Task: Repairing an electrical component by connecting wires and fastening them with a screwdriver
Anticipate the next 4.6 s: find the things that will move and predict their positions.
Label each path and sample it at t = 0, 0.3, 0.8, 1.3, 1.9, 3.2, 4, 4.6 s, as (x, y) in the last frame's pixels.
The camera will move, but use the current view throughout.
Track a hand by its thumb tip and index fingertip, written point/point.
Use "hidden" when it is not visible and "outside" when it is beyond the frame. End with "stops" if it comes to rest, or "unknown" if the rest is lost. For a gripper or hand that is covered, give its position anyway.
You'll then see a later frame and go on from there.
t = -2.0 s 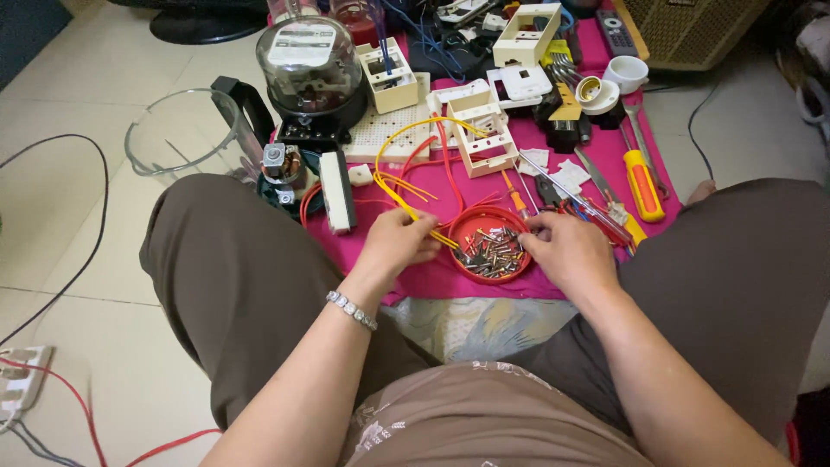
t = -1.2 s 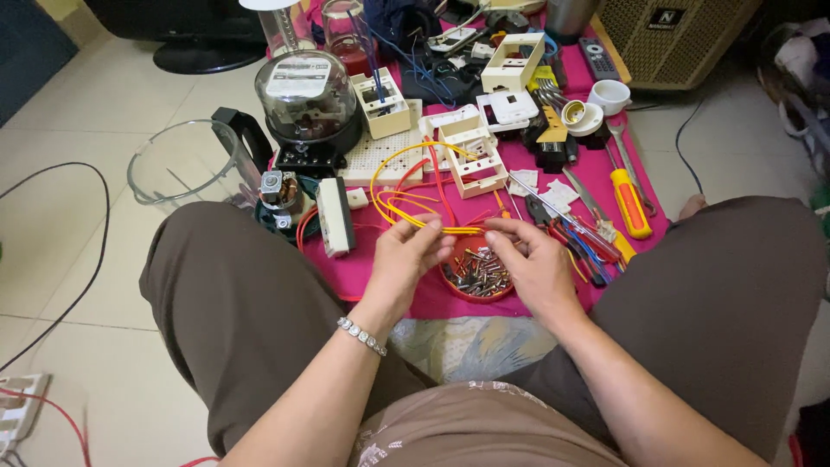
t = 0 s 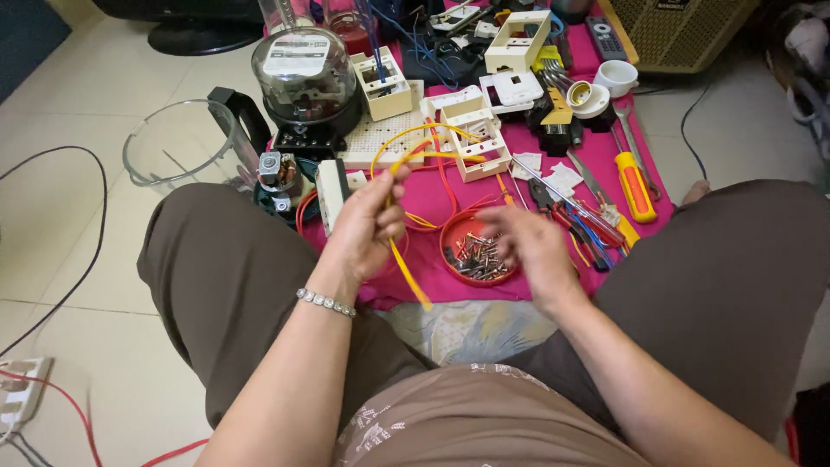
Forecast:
bunch of yellow wires: (389, 208) (407, 219) (405, 217) (401, 215) (378, 202) (360, 208) (344, 211) (346, 215)
left hand: (388, 170)/(405, 168) (433, 203)/(441, 210) (428, 206)/(434, 212) (426, 200)/(432, 206) (369, 169)/(380, 165) (331, 158)/(349, 152) (288, 162)/(319, 140) (284, 161)/(320, 139)
right hand: (509, 209)/(485, 215) (519, 197)/(515, 197) (505, 218)/(503, 220) (501, 216)/(502, 200) (525, 210)/(518, 210) (492, 212)/(491, 201) (478, 261)/(473, 258) (466, 275)/(463, 277)

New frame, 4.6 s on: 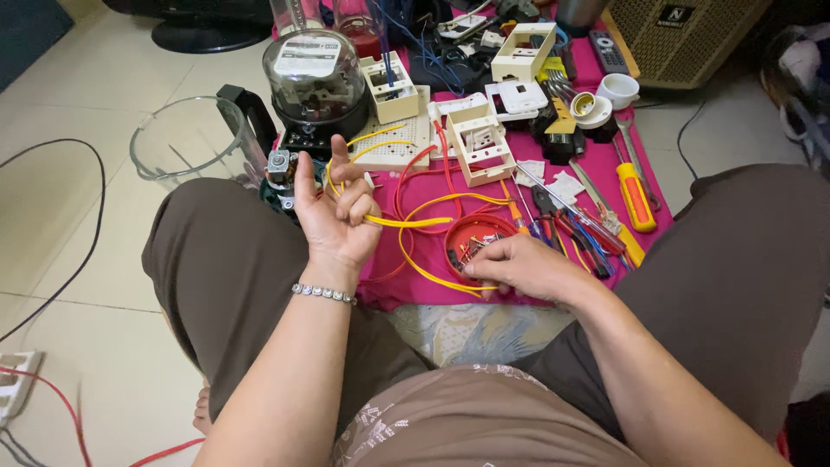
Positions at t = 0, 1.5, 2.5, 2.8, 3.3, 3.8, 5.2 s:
bunch of yellow wires: (357, 211) (391, 229) (405, 230) (406, 224) (398, 211) (405, 213) (408, 233)
left hand: (297, 155)/(335, 135) (384, 166)/(404, 145) (429, 191)/(434, 196) (412, 173)/(437, 174) (400, 167)/(412, 148) (414, 183)/(426, 166) (422, 192)/(428, 203)
right hand: (473, 274)/(469, 277) (502, 239)/(497, 232) (507, 204)/(503, 199) (507, 199)/(503, 190) (516, 211)/(512, 195) (475, 181)/(473, 172) (549, 243)/(576, 228)

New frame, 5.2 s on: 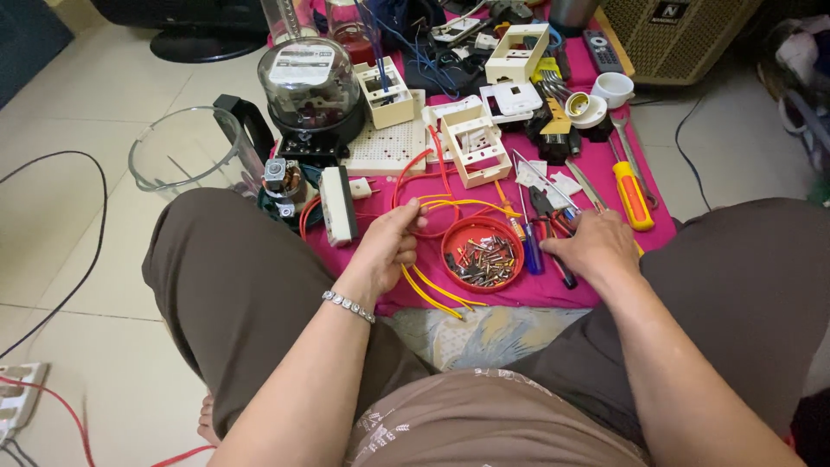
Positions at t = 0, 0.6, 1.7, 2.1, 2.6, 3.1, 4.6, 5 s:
bunch of yellow wires: (405, 240) (402, 243) (417, 244) (414, 240) (411, 237) (408, 227) (408, 233) (401, 214)
red and black pliers: (551, 228) (548, 228) (450, 215) (439, 213) (443, 206) (569, 198) (562, 199) (574, 191)
left hand: (418, 198)/(424, 209) (420, 203)/(427, 199) (429, 188)/(448, 196) (435, 193)/(443, 188) (445, 198)/(444, 182) (429, 201)/(432, 193) (420, 207)/(416, 206) (402, 169)/(402, 189)
right hand: (547, 245)/(575, 229) (554, 226)/(563, 220) (476, 204)/(467, 208) (450, 218)/(446, 222) (442, 259)/(460, 214) (551, 226)/(550, 228) (540, 224)/(536, 239) (549, 223)/(553, 229)

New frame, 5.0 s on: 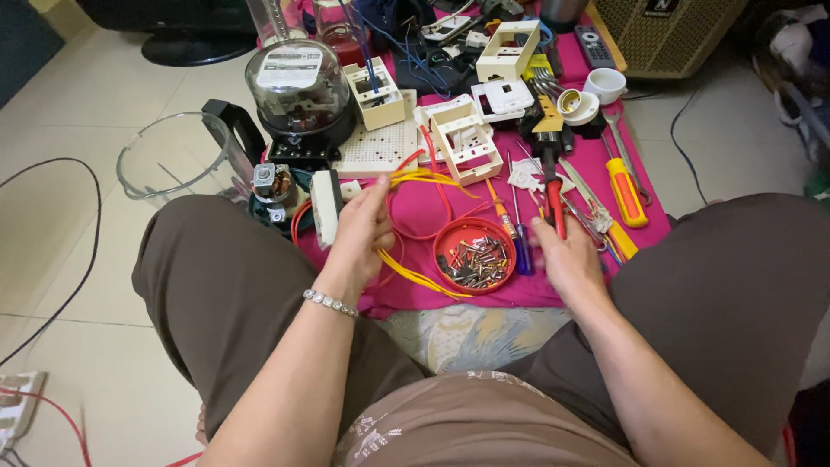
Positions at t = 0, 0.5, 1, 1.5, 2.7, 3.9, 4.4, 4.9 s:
bunch of yellow wires: (383, 221) (347, 197) (394, 216) (402, 221) (585, 184) (590, 194) stops
red and black pliers: (552, 195) (536, 219) (494, 214) stops
red wire: (421, 236) (421, 236) (421, 236) (421, 236) (418, 241) (397, 236) (406, 222) (396, 222)
left hand: (385, 174)/(386, 195) (317, 162)/(345, 168) (372, 171)/(390, 205) (375, 168)/(398, 200) (419, 252)/(423, 237) (384, 211)/(385, 199) (417, 255)/(414, 231) (359, 184)/(356, 176)
right hand: (535, 225)/(540, 230) (525, 240)/(556, 219) (468, 223)/(462, 219) (434, 260)/(430, 255) (554, 203)/(552, 188) (503, 219)/(496, 223) (493, 237)/(492, 229) (494, 233)/(490, 226)

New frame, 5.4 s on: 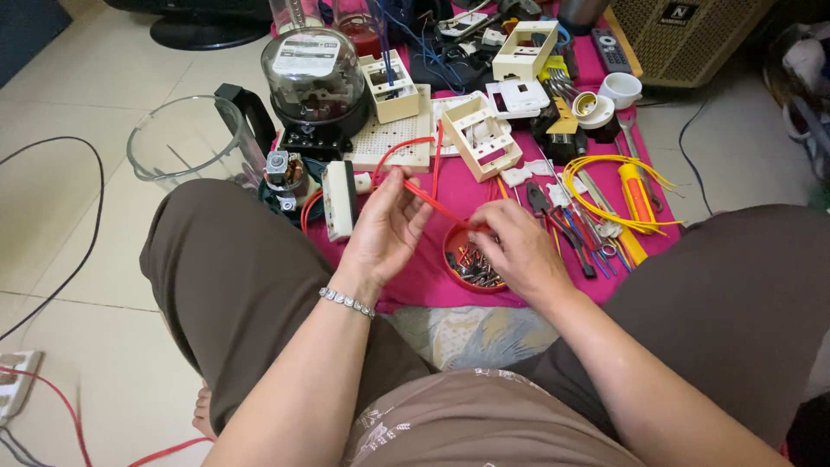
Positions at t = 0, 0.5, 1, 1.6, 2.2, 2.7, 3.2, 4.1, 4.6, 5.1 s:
red wire: (431, 201) (402, 194) (417, 198) (421, 187) (393, 199) (420, 208) (423, 212) (416, 207) stops
left hand: (391, 174)/(406, 171) (295, 140)/(318, 121) (441, 252)/(413, 230) (412, 219)/(421, 216) (478, 229)/(475, 207) (453, 228)/(454, 225) (445, 231)/(449, 227) (462, 233)/(467, 231) stops
right hand: (476, 240)/(471, 225) (509, 214)/(509, 203) (514, 218)/(513, 214) (512, 217)/(508, 211) (489, 227)/(482, 219) (500, 222)/(497, 214) (493, 231)/(491, 221) (484, 234)/(477, 229) (484, 228)/(479, 222) (490, 228)/(484, 230)

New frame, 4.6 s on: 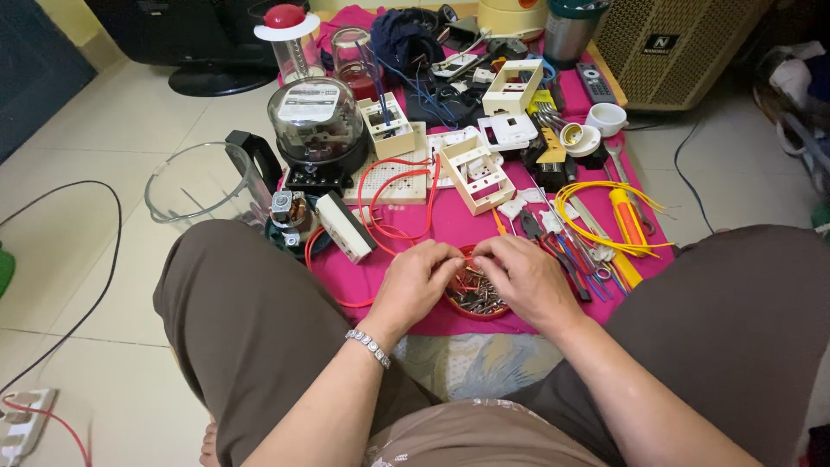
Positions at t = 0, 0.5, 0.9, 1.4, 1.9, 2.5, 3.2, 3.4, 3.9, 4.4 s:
left hand: (457, 265)/(462, 265) (462, 269)/(464, 264) (463, 272)/(465, 266) (458, 262)/(457, 257) (446, 251)/(447, 248) (462, 271)/(461, 264) stops
right hand: (480, 262)/(475, 257) (486, 262)/(481, 264) (483, 263)/(479, 270) (473, 275)/(470, 270) (474, 291)/(469, 280) (480, 271)/(476, 266) (480, 274)/(480, 273) stops

